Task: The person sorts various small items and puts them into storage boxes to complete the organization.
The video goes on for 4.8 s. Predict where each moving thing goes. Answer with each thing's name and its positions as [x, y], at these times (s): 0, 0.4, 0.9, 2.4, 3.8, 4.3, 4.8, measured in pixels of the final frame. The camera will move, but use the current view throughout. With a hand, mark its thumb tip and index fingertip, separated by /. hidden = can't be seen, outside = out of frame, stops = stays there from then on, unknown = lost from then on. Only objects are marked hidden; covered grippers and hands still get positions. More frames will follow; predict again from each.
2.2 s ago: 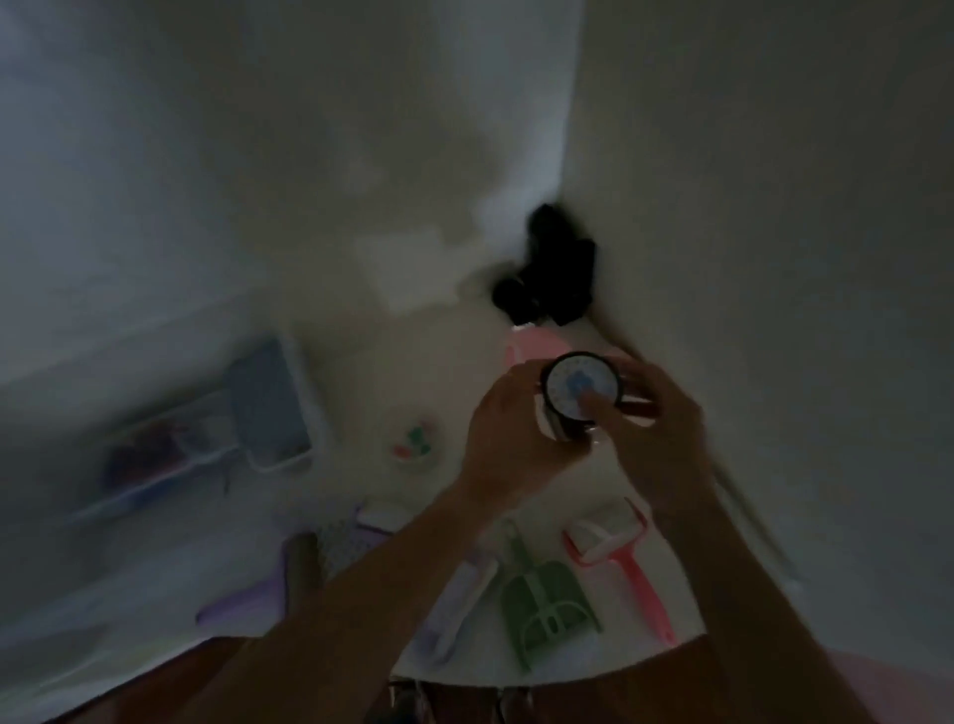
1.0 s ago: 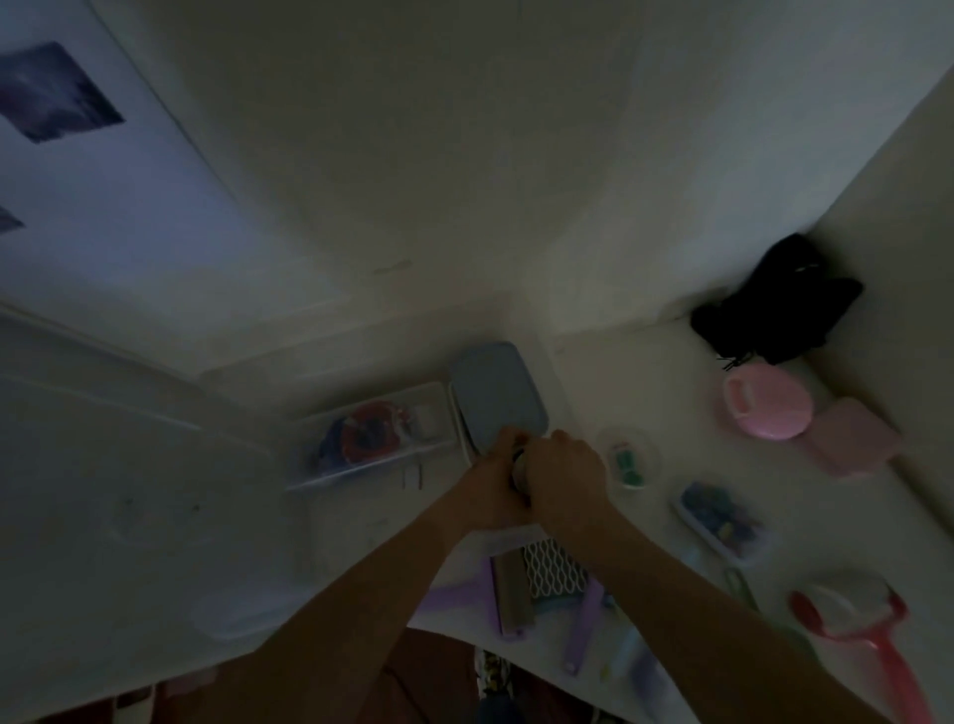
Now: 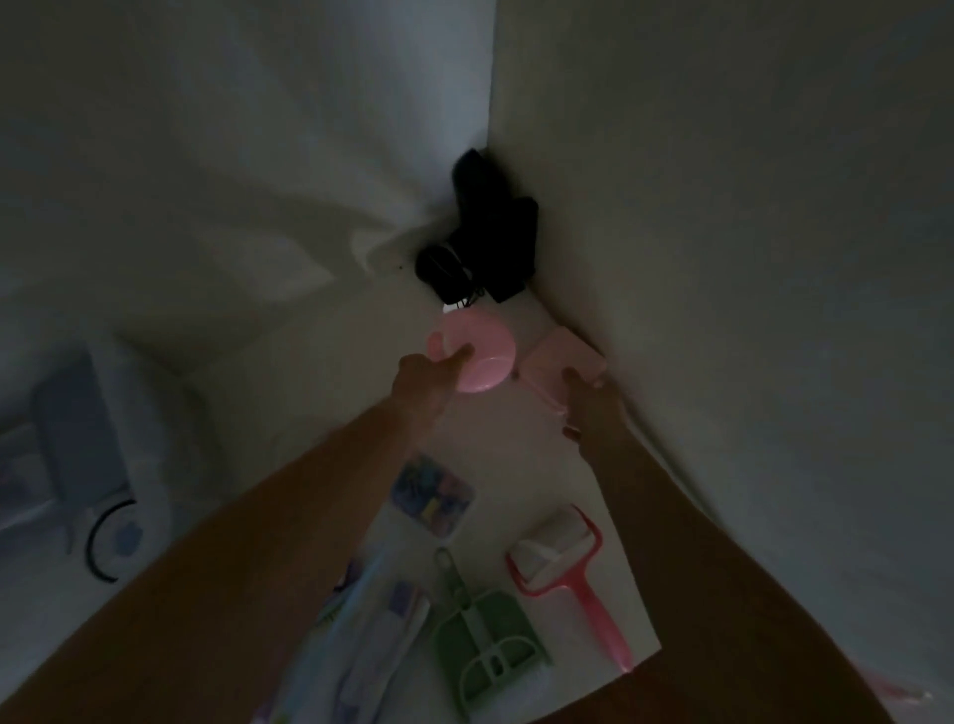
round pink container: [474, 349] [471, 351] [167, 311] outside outside stops
square pink box: [562, 366] [556, 366] [363, 319] outside outside stops
clear round tub: [311, 460] [311, 460] [311, 460] [311, 460] [311, 460] [321, 455] [330, 451]
left hand: [471, 343]/[430, 365] [482, 347]/[428, 363] [132, 320]/[148, 337] outside [37, 543]/[38, 557] [183, 456]/[189, 403] [316, 472]/[284, 478]
right hand: [558, 362]/[574, 388] [548, 373]/[576, 382] [376, 330]/[411, 308] outside [48, 499]/[66, 472] [368, 493]/[394, 456] [420, 505]/[458, 476]

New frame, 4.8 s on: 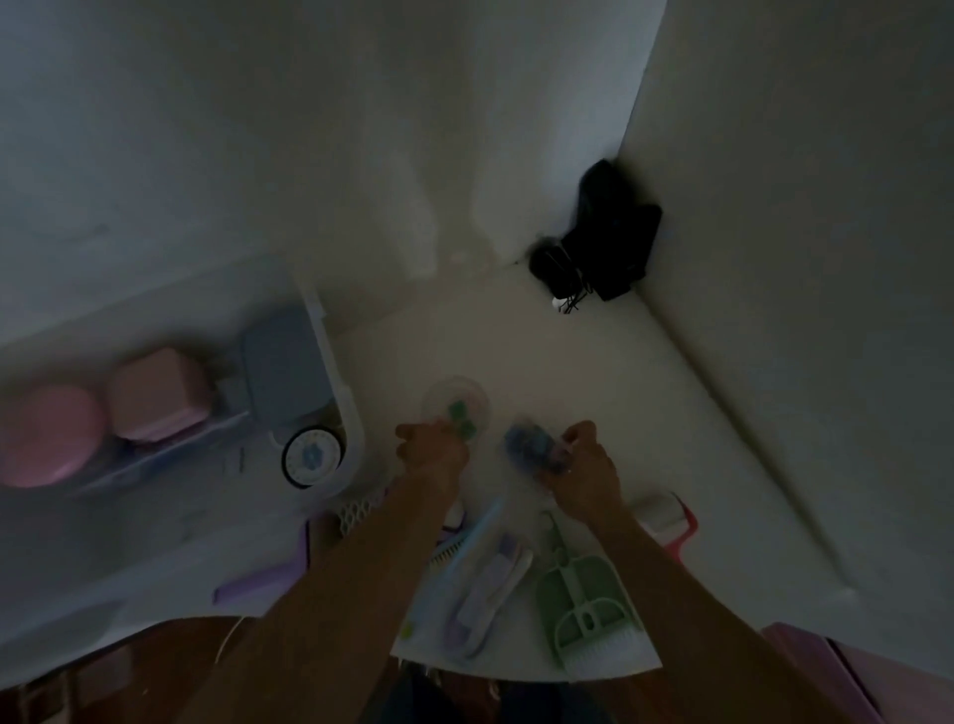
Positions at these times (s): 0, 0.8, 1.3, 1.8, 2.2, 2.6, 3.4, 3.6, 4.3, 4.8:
clear round tub: [458, 412] [483, 408] [461, 402] [477, 412] [479, 418] [305, 424] [128, 477] [115, 466] [98, 512] [130, 442]
clear round lid: hidden [495, 454] [479, 461] [558, 376] [483, 409] [285, 404] [86, 464] [72, 457] [37, 509] [110, 426]
small clear rectangular box of colorful clips: [535, 448] [583, 414] stops
left hand: [445, 428]/[413, 432] [457, 395]/[440, 392] [436, 383]/[429, 373] [452, 384]/[448, 368] [444, 397]/[445, 385] [247, 400]/[288, 380] [91, 415]/[164, 503] [44, 403]/[140, 434] [88, 444]/[109, 565] [37, 411]/[168, 405]
right hand: [533, 467]/[567, 447] [580, 420]/[604, 426] [497, 487]/[486, 419] [517, 375]/[565, 345] [451, 462]/[477, 396] [300, 482]/[278, 342] [123, 542]/[59, 396] [100, 539]/[52, 389] [66, 586]/outside [75, 529]/[53, 372]

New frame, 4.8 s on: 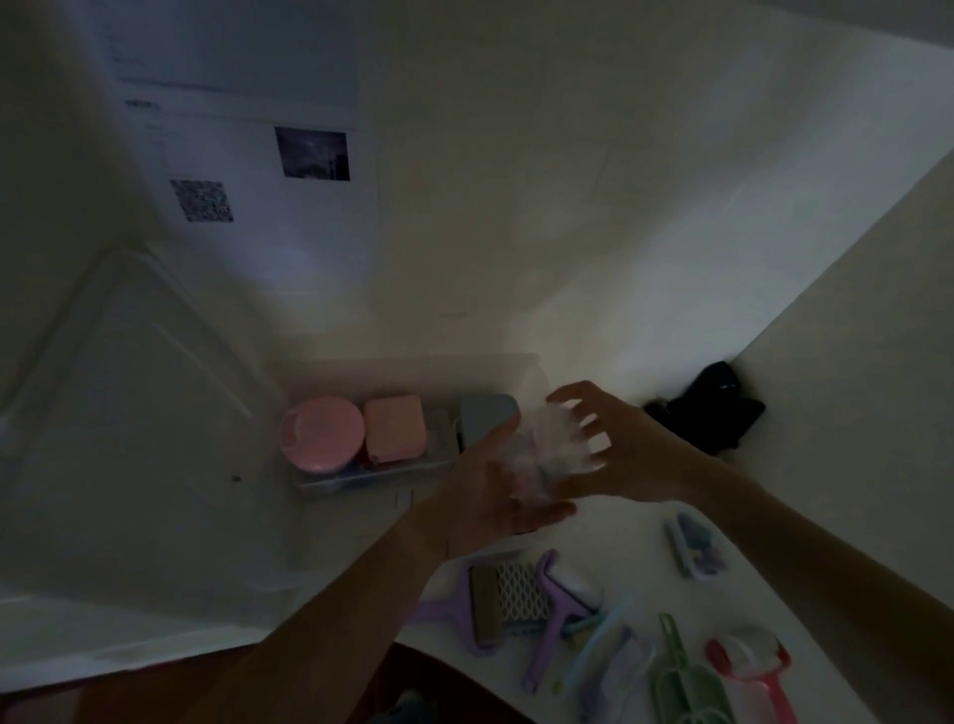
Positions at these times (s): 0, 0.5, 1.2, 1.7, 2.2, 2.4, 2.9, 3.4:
clear round tub: [544, 455] [537, 446] [540, 436] [538, 432] [498, 422] [492, 409] [502, 405] [502, 405]
clear round lid: [558, 442] [550, 437] [545, 426] [545, 420] [499, 417] [493, 404] [502, 402] [502, 402]
left hand: [527, 421]/[572, 440] [527, 399]/[569, 445] [524, 389]/[557, 440] [514, 398]/[550, 422] [464, 430]/[470, 435] [473, 423]/[495, 438] [609, 416]/[593, 406] [688, 541]/[661, 536]
right hand: [554, 495]/[546, 403] [564, 495]/[543, 389] [549, 485]/[542, 381] [527, 461]/[540, 383] [477, 445]/[520, 404] [482, 418]/[510, 400] [654, 482]/[665, 467] [705, 553]/[714, 559]

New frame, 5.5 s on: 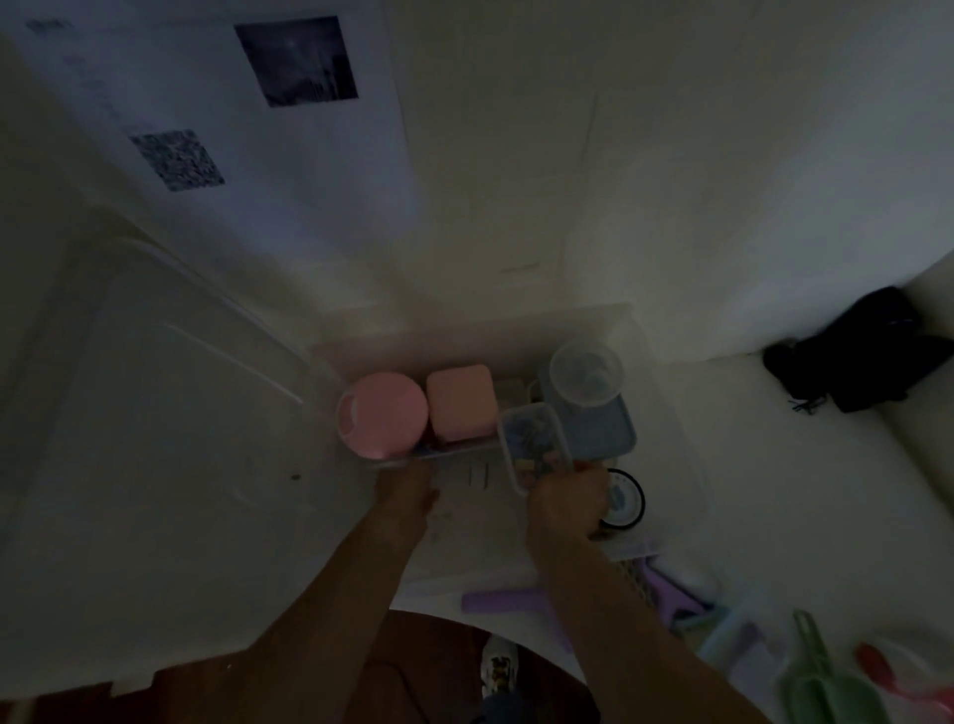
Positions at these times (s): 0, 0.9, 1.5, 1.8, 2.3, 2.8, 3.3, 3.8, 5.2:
clear round tub: [586, 373] [586, 373] [586, 373] [586, 373] [586, 373] [586, 373] [555, 360] [511, 372] [608, 425]
clear round lid: [586, 370] [586, 370] [586, 370] [586, 370] [586, 370] [586, 370] [555, 355] [511, 369] [609, 421]
small clear rectangular box of colorful clips: [534, 445] [530, 437] [589, 432] [590, 429] [601, 434] [598, 438] [586, 425] [567, 369] [578, 366]
left hand: [432, 467]/[434, 461] [458, 444]/[468, 396] [584, 458]/[574, 471] [568, 447]/[568, 461] [584, 436]/[569, 467] [565, 373]/[556, 400] [524, 348]/[516, 355] [488, 357]/[475, 369] [685, 455]/[673, 431]
right hand: [543, 464]/[567, 475] [551, 440]/[557, 460] [595, 460]/[615, 431] [605, 459]/[612, 441] [642, 464]/[624, 429] [626, 419]/[615, 365] [616, 442]/[604, 413] [587, 374]/[588, 367] [827, 485]/[829, 471]

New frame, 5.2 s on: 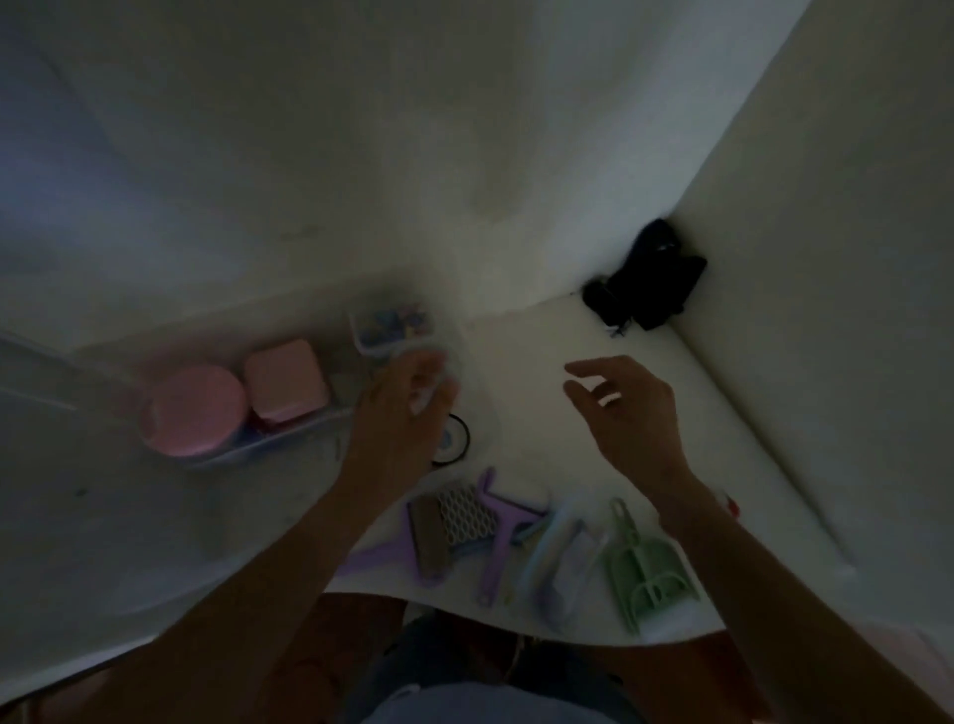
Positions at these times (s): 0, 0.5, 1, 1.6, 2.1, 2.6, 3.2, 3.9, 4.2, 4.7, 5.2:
red lint roller: [727, 505] [727, 505] [714, 523] [628, 519] [612, 477] [568, 516] [529, 492] [621, 464] [595, 389] [340, 361] [336, 408]
purple lint roller with white roll: [510, 509] [510, 509] [510, 509] [510, 509] [510, 509] [510, 509] [503, 499] [561, 454] [518, 387] [318, 430] [342, 471]
purple lint roller with brown roll: [414, 542] [414, 542] [414, 542] [414, 542] [414, 542] [390, 551] [417, 539] [421, 536] [344, 453] [282, 480] [295, 464]
white and lavender scrub brush: [574, 572] [574, 572] [580, 546] [570, 553] [587, 497] stops
left hand: [447, 380]/[442, 363] [616, 565]/[603, 524] [596, 581]/[582, 553] [563, 606]/[543, 568] [548, 547]/[542, 525] [423, 548]/[393, 548] [391, 611]/[374, 582] [380, 596]/[369, 579] [288, 526]/[281, 517] [259, 458]/[249, 471] [306, 476]/[287, 491]
right hand: [569, 383]/[569, 371] [672, 596]/[677, 570] [732, 556]/[732, 553] [611, 561]/[618, 542] [586, 526]/[609, 516] [552, 559]/[568, 556] [497, 541]/[526, 527] [577, 534]/[606, 525] [554, 488]/[577, 474] [367, 422]/[384, 404] [340, 435]/[348, 414]

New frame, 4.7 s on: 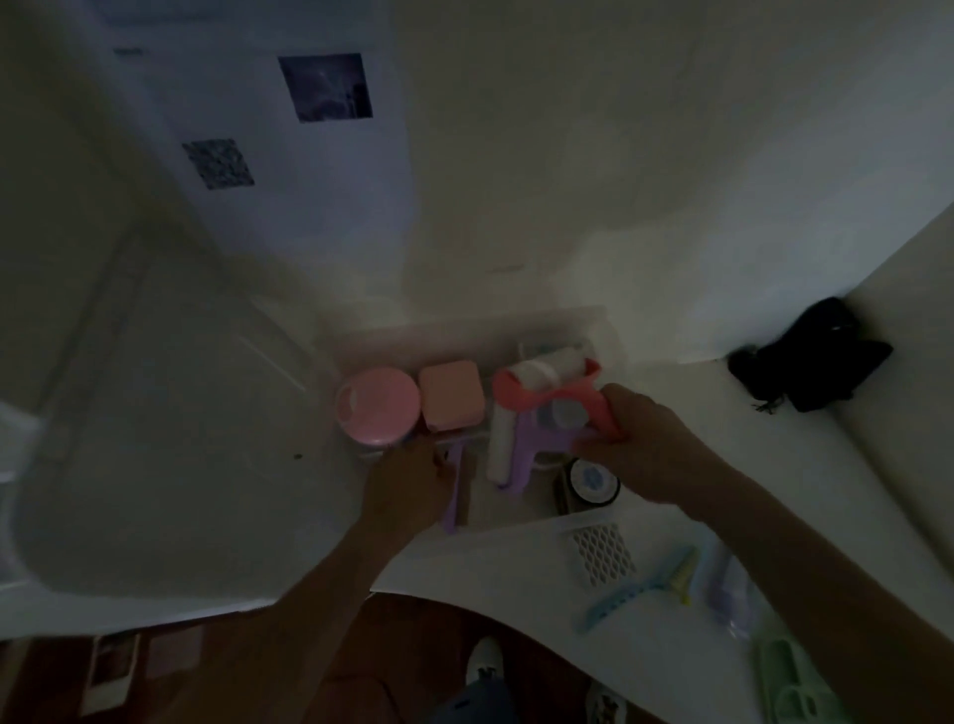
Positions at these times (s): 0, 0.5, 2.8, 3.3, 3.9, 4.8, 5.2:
red lint roller: [555, 385] [508, 428] [472, 471] [463, 486] [473, 491] [489, 489] [496, 486]
purple lint roller with white roll: [520, 443] [504, 489] [516, 506] stops
purple lint roller with brown roll: [455, 484] [466, 474] [443, 498] [441, 505] [496, 509] stops
left hand: [444, 459]/[432, 468] [474, 485]/[463, 494] [444, 463]/[448, 472] [468, 442]/[468, 474] [466, 498]/[476, 494] unknown
right hand: [572, 445]/[598, 432] [513, 453]/[515, 436] [478, 475]/[487, 459] [480, 486]/[468, 476] [502, 484]/[512, 493] [529, 473]/[531, 469] [543, 440]/[529, 407]

